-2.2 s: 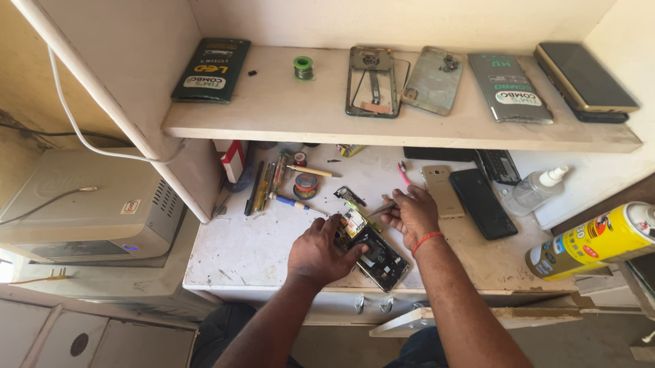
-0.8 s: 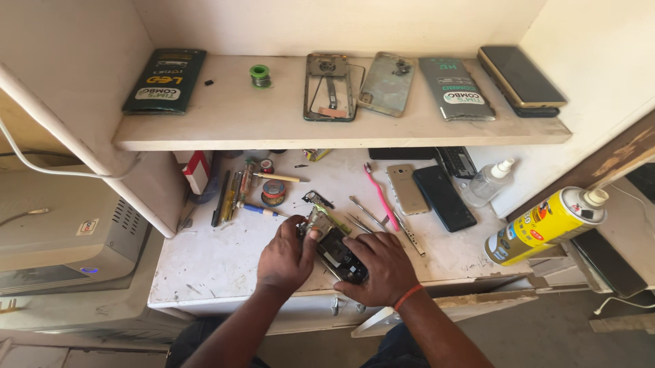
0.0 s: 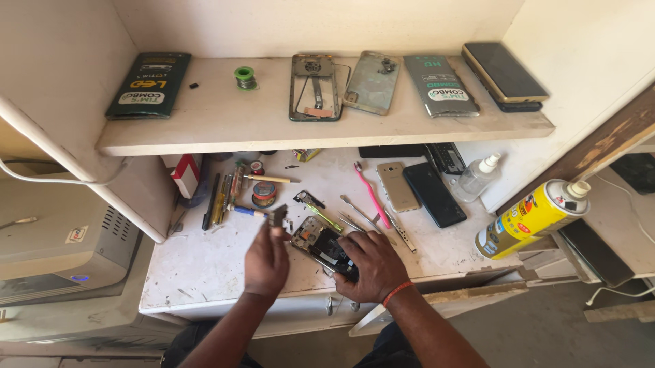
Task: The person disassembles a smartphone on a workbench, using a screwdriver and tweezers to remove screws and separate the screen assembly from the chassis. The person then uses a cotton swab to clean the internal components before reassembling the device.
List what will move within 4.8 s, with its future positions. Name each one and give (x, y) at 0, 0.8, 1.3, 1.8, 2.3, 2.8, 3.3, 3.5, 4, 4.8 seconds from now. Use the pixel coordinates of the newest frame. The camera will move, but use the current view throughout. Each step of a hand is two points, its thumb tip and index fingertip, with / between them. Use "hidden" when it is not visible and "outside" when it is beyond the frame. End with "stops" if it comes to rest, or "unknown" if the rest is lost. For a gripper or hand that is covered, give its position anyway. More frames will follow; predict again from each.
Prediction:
small phone circuit board: (278, 217) (327, 239) (324, 237) (329, 234) (331, 231) stops
left hand: (279, 229)/(280, 219) (320, 256)/(314, 223) (323, 258)/(306, 218) (317, 250)/(304, 211) (323, 246)/(310, 221) (326, 243)/(314, 219) (324, 244)/(312, 220) (319, 246)/(310, 220) (318, 243)/(313, 232) (320, 242)/(312, 234)
right hand: (339, 275)/(343, 238) (331, 255)/(337, 219) (337, 248)/(340, 221) (342, 246)/(343, 216) (342, 245)/(345, 216) stops

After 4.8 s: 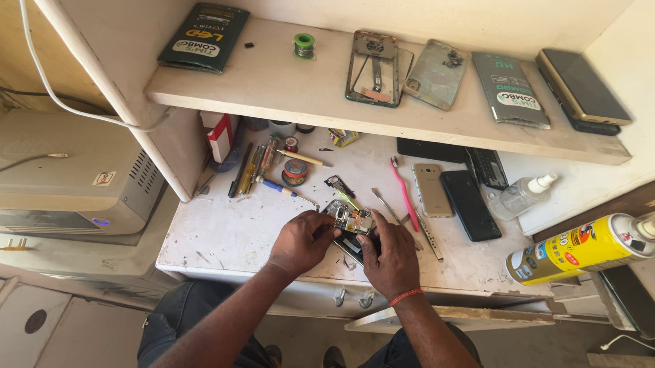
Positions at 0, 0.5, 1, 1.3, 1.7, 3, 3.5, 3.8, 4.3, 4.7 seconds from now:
left hand: (339, 233)/(332, 223) (339, 229)/(333, 213) (334, 225)/(330, 215) stops

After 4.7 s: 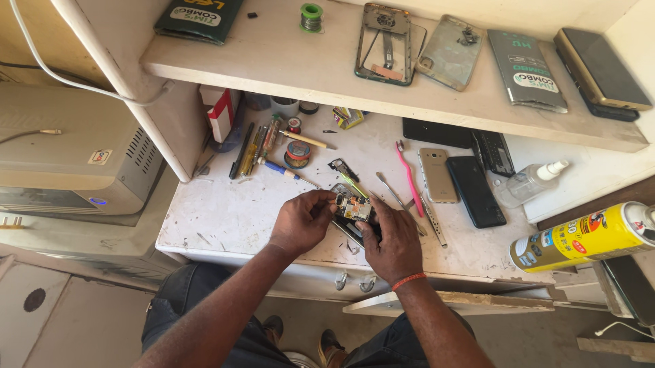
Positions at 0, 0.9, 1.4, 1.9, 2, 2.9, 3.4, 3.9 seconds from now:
left hand: (334, 208)/(333, 198) (333, 208)/(332, 197) (333, 210)/(333, 197) (340, 210)/(333, 196) (342, 209)/(333, 194) (341, 212)/(328, 210) (333, 217)/(330, 201) (331, 217)/(336, 199)
right hand: (359, 225)/(372, 196) (359, 224)/(372, 196) (359, 225)/(372, 197) (360, 227)/(372, 199) (360, 227)/(372, 202) (356, 228)/(364, 210) (357, 229)/(368, 204) (355, 229)/(371, 204)

